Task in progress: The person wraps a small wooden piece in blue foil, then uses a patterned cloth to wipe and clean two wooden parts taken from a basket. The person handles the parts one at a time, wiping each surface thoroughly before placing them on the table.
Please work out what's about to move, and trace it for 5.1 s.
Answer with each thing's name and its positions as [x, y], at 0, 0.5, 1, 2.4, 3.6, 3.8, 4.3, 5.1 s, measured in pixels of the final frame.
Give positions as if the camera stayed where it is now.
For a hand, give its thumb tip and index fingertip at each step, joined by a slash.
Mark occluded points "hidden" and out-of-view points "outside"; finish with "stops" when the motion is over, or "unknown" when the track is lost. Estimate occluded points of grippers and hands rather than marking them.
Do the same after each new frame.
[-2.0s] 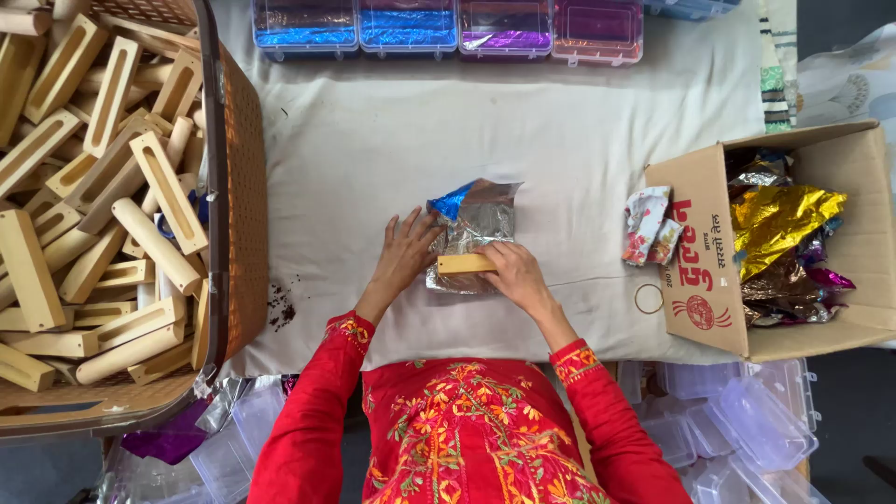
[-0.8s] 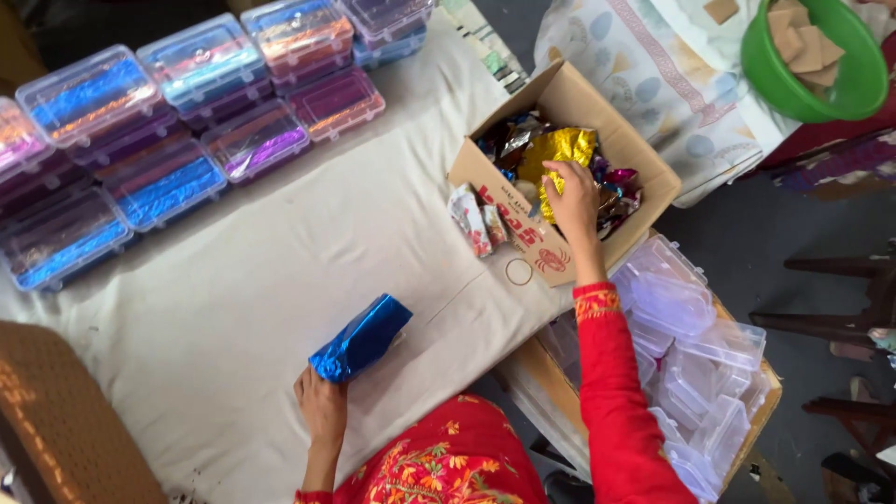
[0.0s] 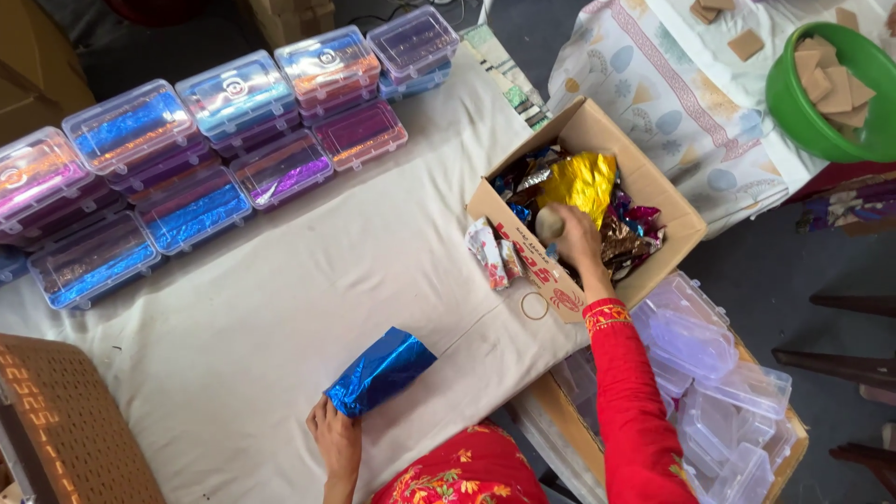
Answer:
blue foil sheet: [381, 371] [378, 370] [392, 369] [362, 368] [367, 362] stops
small wooden block: hidden hidden hidden [368, 377] [374, 371] [371, 372] [374, 370] [385, 356]
beige thread spool: [550, 224] [579, 225] [577, 236] stops
left hand: [352, 417]/[344, 394] [356, 413]/[347, 394] [359, 405]/[350, 393] [355, 406]/[328, 393] [346, 410]/[327, 391] [342, 410]/[321, 387] [340, 410]/[322, 388] [346, 403]/[347, 397]
right hand: [555, 239]/[544, 210] [570, 235]/[590, 211] [460, 336]/[455, 335] [384, 376]/[380, 352] [395, 371]/[386, 343] [396, 371]/[387, 343] [394, 370]/[386, 342] [392, 364]/[391, 333]

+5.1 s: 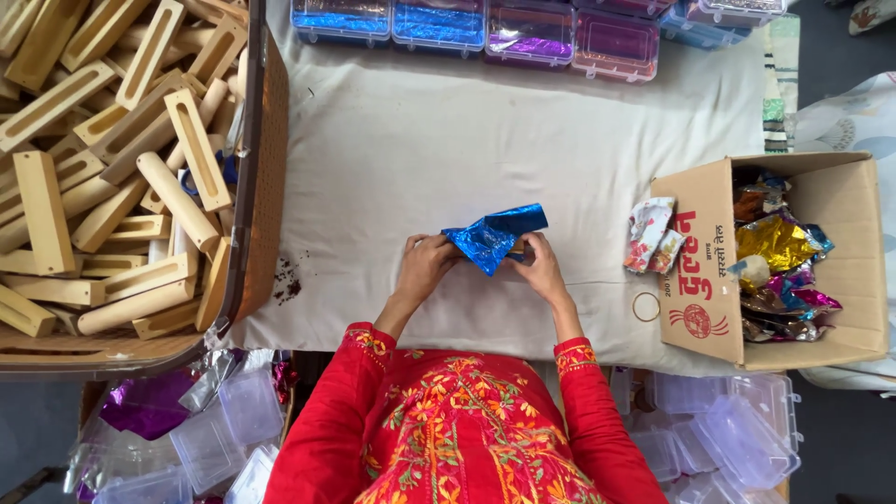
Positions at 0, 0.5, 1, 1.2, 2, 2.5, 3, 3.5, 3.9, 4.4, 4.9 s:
left hand: [458, 260]/[461, 256] [449, 251]/[445, 249] [470, 258]/[468, 243] [469, 269]/[465, 256] [470, 268]/[466, 257] [464, 265]/[457, 253] [448, 261]/[441, 238] [443, 263]/[431, 247] [447, 257]/[435, 242] [455, 262]/[457, 235] [456, 259]/[452, 241]
right hand: [504, 260]/[520, 235] [503, 252]/[513, 244] [501, 252]/[504, 245] [504, 252]/[507, 248] [490, 268]/[497, 249] [489, 265]/[503, 236] [491, 263]/[504, 239] [493, 260]/[505, 240] [492, 257]/[501, 239] [489, 254]/[504, 239] [511, 239]/[511, 238]

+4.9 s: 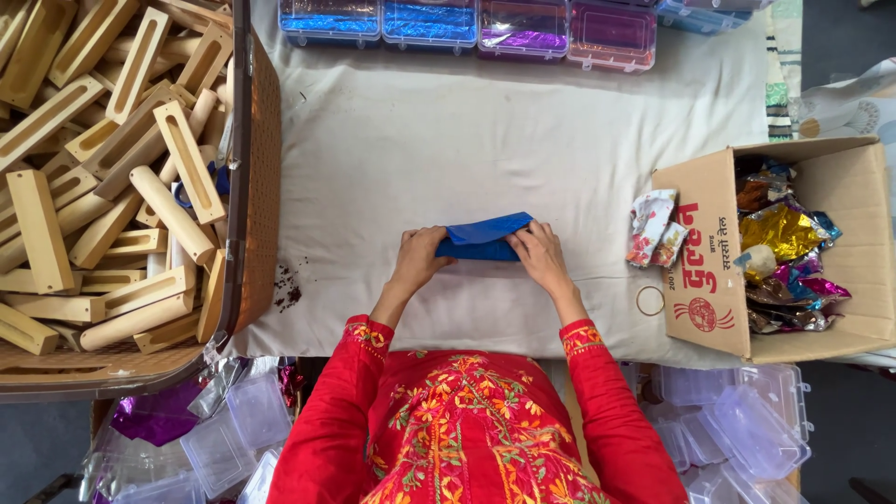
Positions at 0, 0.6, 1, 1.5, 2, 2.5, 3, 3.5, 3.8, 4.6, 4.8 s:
left hand: [455, 259]/[449, 241] [455, 262]/[455, 237] [456, 259]/[453, 233] [447, 248]/[442, 231] [446, 241]/[434, 237] [434, 245]/[450, 232] [432, 246]/[447, 234] [465, 260]/[472, 229] [452, 245]/[468, 236] [464, 258]/[464, 232] [455, 262]/[462, 232]
right hand: [510, 237]/[510, 235] [493, 260]/[508, 223] [496, 259]/[510, 236] [498, 245]/[508, 229] [507, 237]/[513, 227] [504, 237]/[521, 198] [500, 256]/[502, 237] [507, 247]/[503, 236] [505, 244]/[504, 234] [492, 251]/[487, 231] [492, 251]/[487, 231]

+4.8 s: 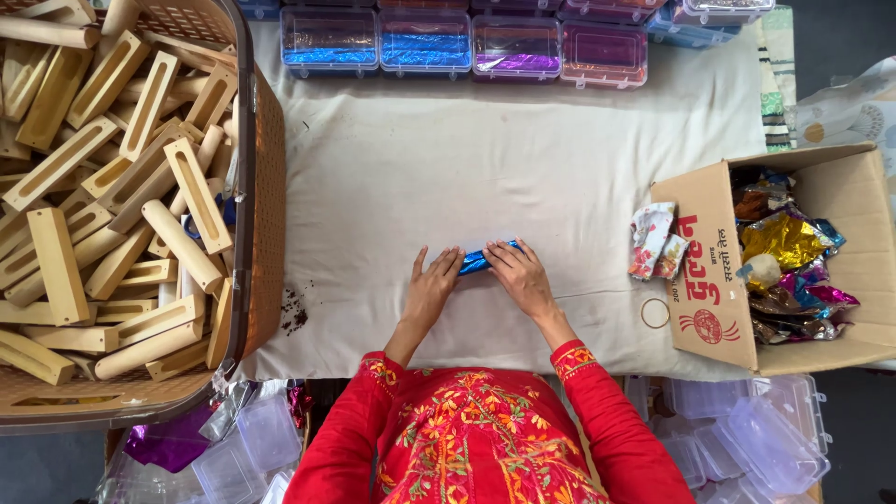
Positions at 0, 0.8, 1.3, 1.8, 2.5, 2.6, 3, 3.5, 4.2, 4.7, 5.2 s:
blue foil sheet: [476, 260] [350, 216] [341, 217] stops
floral patterned cloth: [655, 242] [655, 242] [655, 242] [655, 242] [655, 242] [655, 242] [661, 214] [506, 274] [473, 260] [473, 274] [478, 278]
left hand: [455, 282]/[461, 252] [336, 237]/[332, 233] [320, 236]/[319, 233] [315, 239]/[318, 238] [476, 327]/[462, 275] [475, 325]/[460, 272] [481, 325]/[466, 274] [485, 318]/[464, 275] [439, 266]/[430, 257] [448, 282]/[424, 254] [449, 291]/[447, 255]
right hand: [491, 269]/[486, 250] [499, 268]/[510, 244] [500, 266]/[511, 242] [501, 265]/[512, 241] [512, 263]/[526, 236] [538, 251]/[560, 225] [646, 232]/[682, 216] [528, 271]/[523, 271] [507, 273]/[508, 251] [508, 268]/[508, 259] [513, 271]/[517, 256]

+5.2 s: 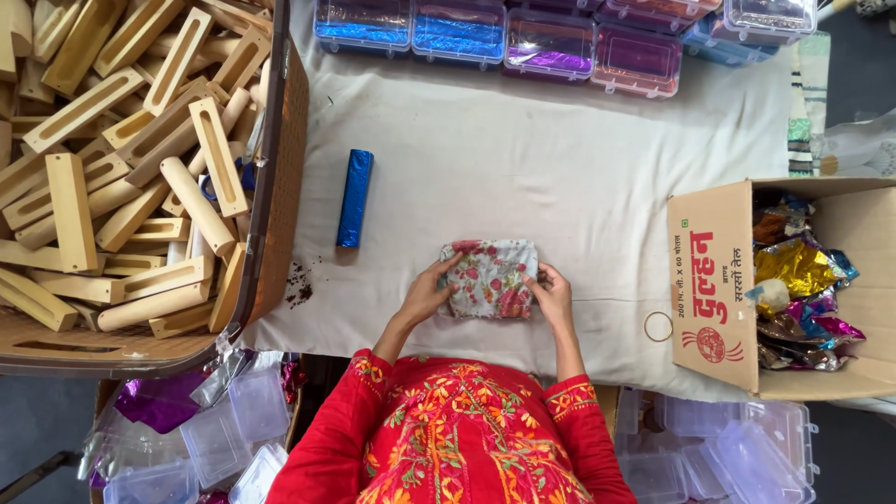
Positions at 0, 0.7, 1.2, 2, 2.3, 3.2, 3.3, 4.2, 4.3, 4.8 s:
floral patterned cloth: [489, 279] [478, 277] [492, 279] [523, 254] [556, 245] [552, 224] stops
left hand: [459, 287]/[462, 252] [481, 279]/[479, 237] [478, 260]/[467, 232] [500, 291]/[485, 270] [476, 304]/[467, 284] [184, 274]/[130, 262] [179, 261]/[124, 240] [191, 266]/[182, 271] [203, 289]/[190, 293] [190, 306]/[160, 276]
right hand: [525, 276]/[530, 261] [496, 284]/[492, 256] [517, 268]/[529, 254] [543, 260]/[536, 248] [570, 249]/[575, 236] [534, 250]/[529, 219] stops

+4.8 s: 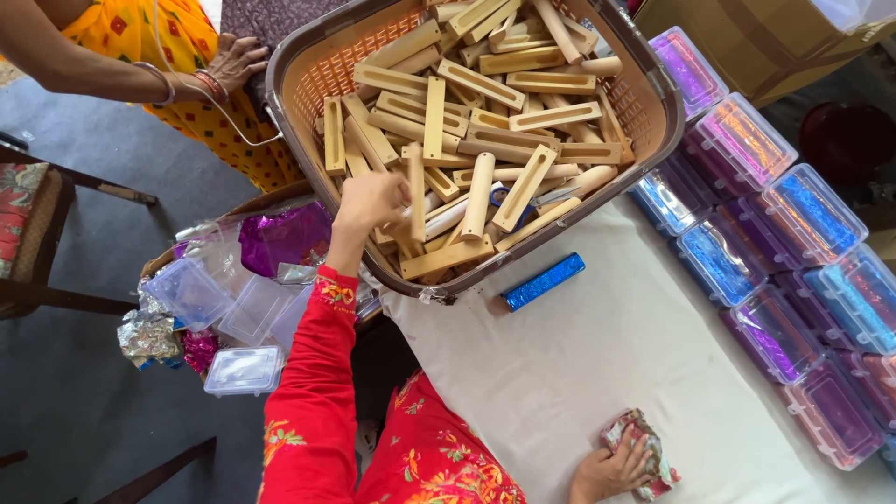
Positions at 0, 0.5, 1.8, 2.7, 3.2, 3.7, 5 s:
floral patterned cloth: [641, 451] [646, 452] [643, 456] [620, 480] [602, 490] [580, 500] [541, 392]
slotted wooden piece: hidden hidden hidden [382, 136] [432, 188] [547, 454] [665, 425]
slotted wooden piece: hidden hidden hidden [360, 222] [427, 337] [498, 461] [600, 457]
left hand: [397, 231]/[405, 198] [371, 123]/[360, 115] [386, 200]/[376, 166] [353, 145]/[338, 129] [385, 206]/[378, 173] [552, 420]/[566, 400] [533, 388]/[542, 378]
right hand: [613, 450]/[630, 426] [616, 451]/[633, 426] [614, 451]/[632, 429] [585, 471]/[615, 450] [576, 493]/[593, 466] outside/[572, 485] outside

